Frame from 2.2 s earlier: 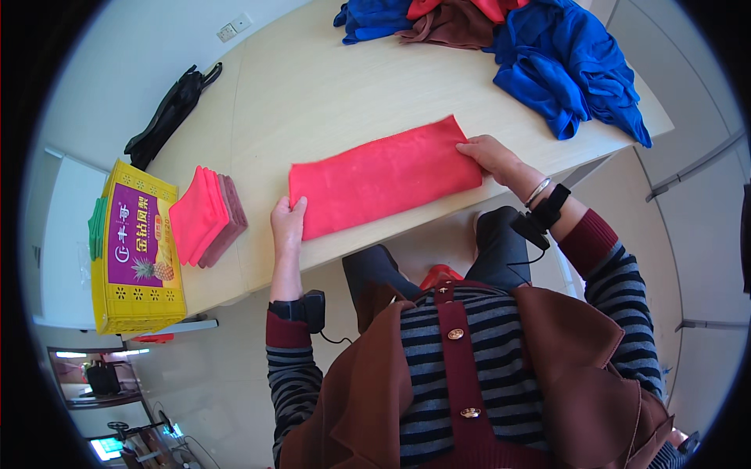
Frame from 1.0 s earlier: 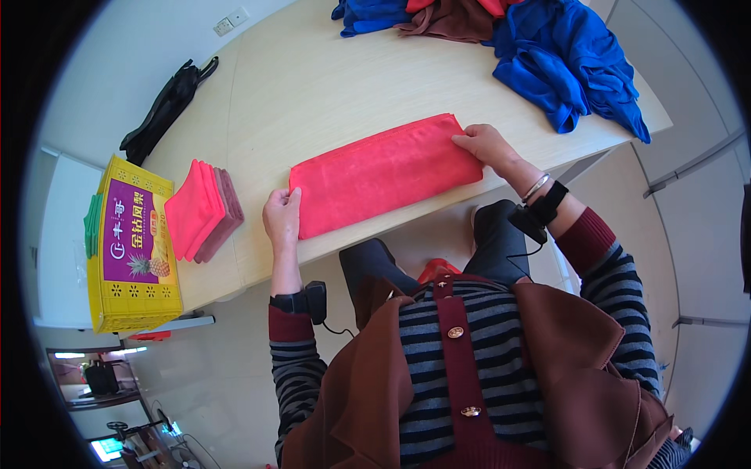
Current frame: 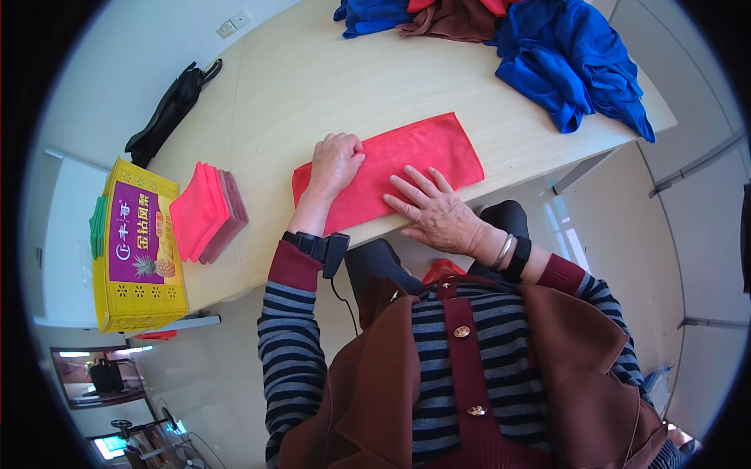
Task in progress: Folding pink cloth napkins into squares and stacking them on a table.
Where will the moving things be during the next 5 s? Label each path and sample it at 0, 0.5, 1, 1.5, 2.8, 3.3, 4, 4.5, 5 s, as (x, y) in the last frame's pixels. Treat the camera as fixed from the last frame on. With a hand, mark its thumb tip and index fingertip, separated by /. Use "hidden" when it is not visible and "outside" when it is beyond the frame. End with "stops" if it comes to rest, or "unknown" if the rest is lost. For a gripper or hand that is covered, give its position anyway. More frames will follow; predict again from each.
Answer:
left hand: (359, 154)/(356, 150) (353, 151)/(348, 150) (352, 194)/(339, 169) unknown
right hand: (404, 232)/(387, 195) (406, 226)/(393, 190) (364, 195)/(361, 163) (420, 146)/(424, 115) (405, 162)/(405, 132) unknown

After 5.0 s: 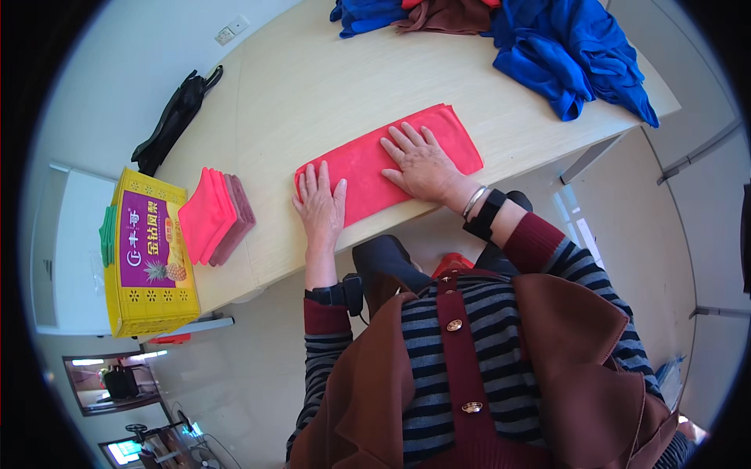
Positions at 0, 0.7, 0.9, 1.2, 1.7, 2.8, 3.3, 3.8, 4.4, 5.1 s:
pink cloth napkin: (384, 168) (379, 171) (380, 166) (404, 153) (411, 149) (414, 157) (413, 159) (392, 175) stops
left hand: (342, 183)/(316, 164) (306, 180)/(307, 172) (309, 158)/(310, 146) (379, 110)/(377, 105) (429, 126)/(420, 124) (416, 165)/(405, 132) (374, 146)/(364, 136) (348, 194)/(340, 200) (349, 146)/(344, 145) (357, 141)/(348, 140)
right hand: (386, 172)/(386, 139) (372, 161)/(373, 134) (372, 161)/(372, 134) (386, 179)/(382, 153) (405, 222)/(394, 198) (412, 147)/(412, 121) (437, 176)/(432, 151) (428, 144)/(422, 134) (417, 135)/(424, 121) (427, 132)/(431, 118)

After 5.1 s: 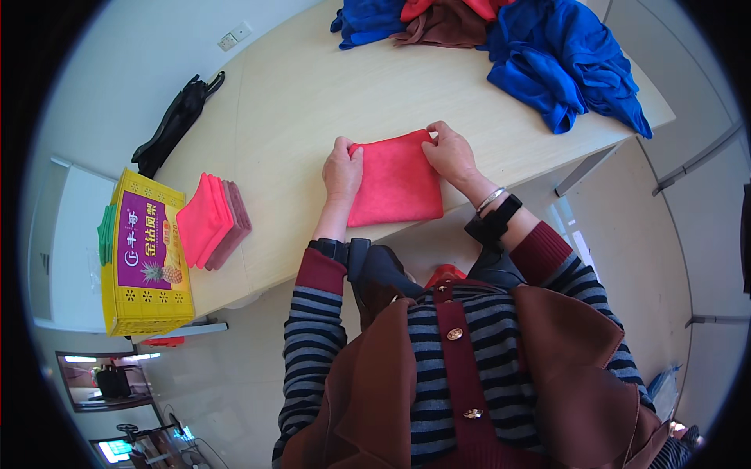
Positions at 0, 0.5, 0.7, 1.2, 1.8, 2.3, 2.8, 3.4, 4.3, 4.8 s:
left hand: (358, 150)/(349, 148) (392, 168)/(385, 142) (405, 176)/(395, 147) (427, 182)/(422, 149) (407, 172)/(401, 143) (390, 190)/(383, 160) (405, 187)/(386, 158) (398, 177)/(373, 155) (387, 173)/(363, 154) (401, 196)/(373, 169)
right hand: (427, 142)/(432, 129) (441, 195)/(440, 170) (440, 216)/(431, 185) (443, 239)/(423, 218) (442, 182)/(433, 171) (394, 181)/(407, 146) (395, 175)/(398, 142) (393, 180)/(391, 148) (389, 171)/(391, 139) (387, 184)/(386, 153)

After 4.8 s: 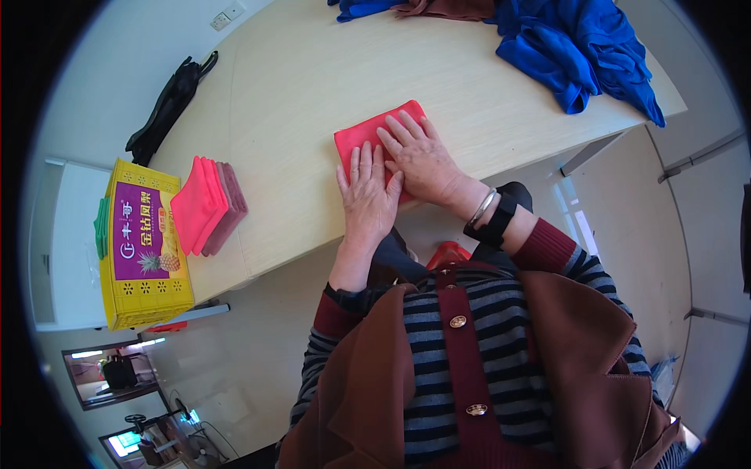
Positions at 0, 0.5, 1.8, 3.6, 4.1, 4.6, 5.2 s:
pink cloth napkin: (387, 156) (392, 156) (392, 158) (201, 204) (181, 182) (198, 204) (191, 198)
right hand: (387, 162)/(385, 128) (394, 155)/(392, 124) (395, 138)/(397, 109) (400, 183)/(386, 168) unknown

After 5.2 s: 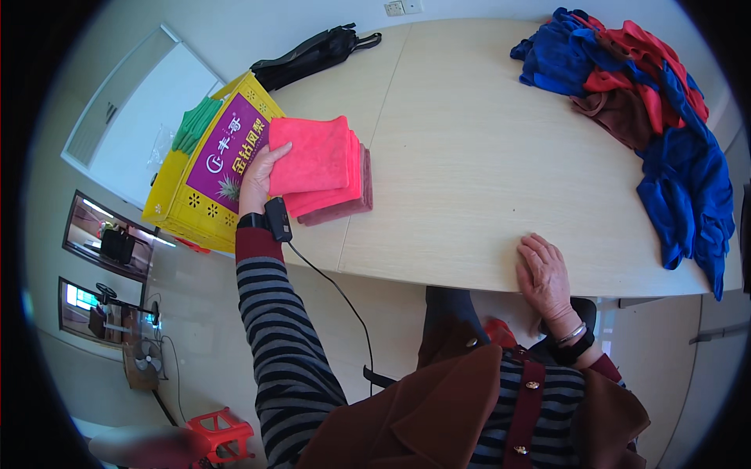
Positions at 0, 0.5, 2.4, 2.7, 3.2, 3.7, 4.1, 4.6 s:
left hand: (290, 144)/(292, 134) (304, 139)/(288, 126) (613, 458)/(631, 456) (591, 461)/(607, 458) (638, 453)/(652, 448) outside outside outside

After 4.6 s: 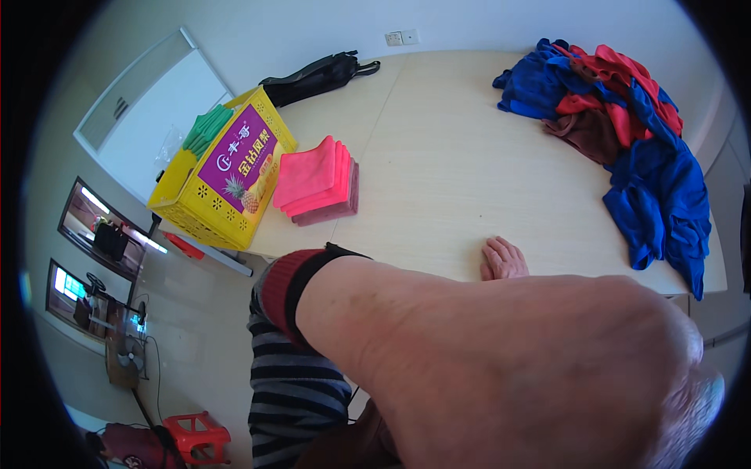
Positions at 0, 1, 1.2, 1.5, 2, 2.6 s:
left hand: (533, 449)/(547, 435) (481, 281)/(470, 291) (443, 281)/(443, 294) (399, 277)/(407, 279) (397, 276)/(404, 281) (280, 176)/(264, 175)
right hand: (486, 266)/(487, 247) (491, 265)/(490, 247) (490, 265)/(490, 247) (493, 263)/(492, 248) (482, 267)/(483, 250) (403, 188)/(417, 185)

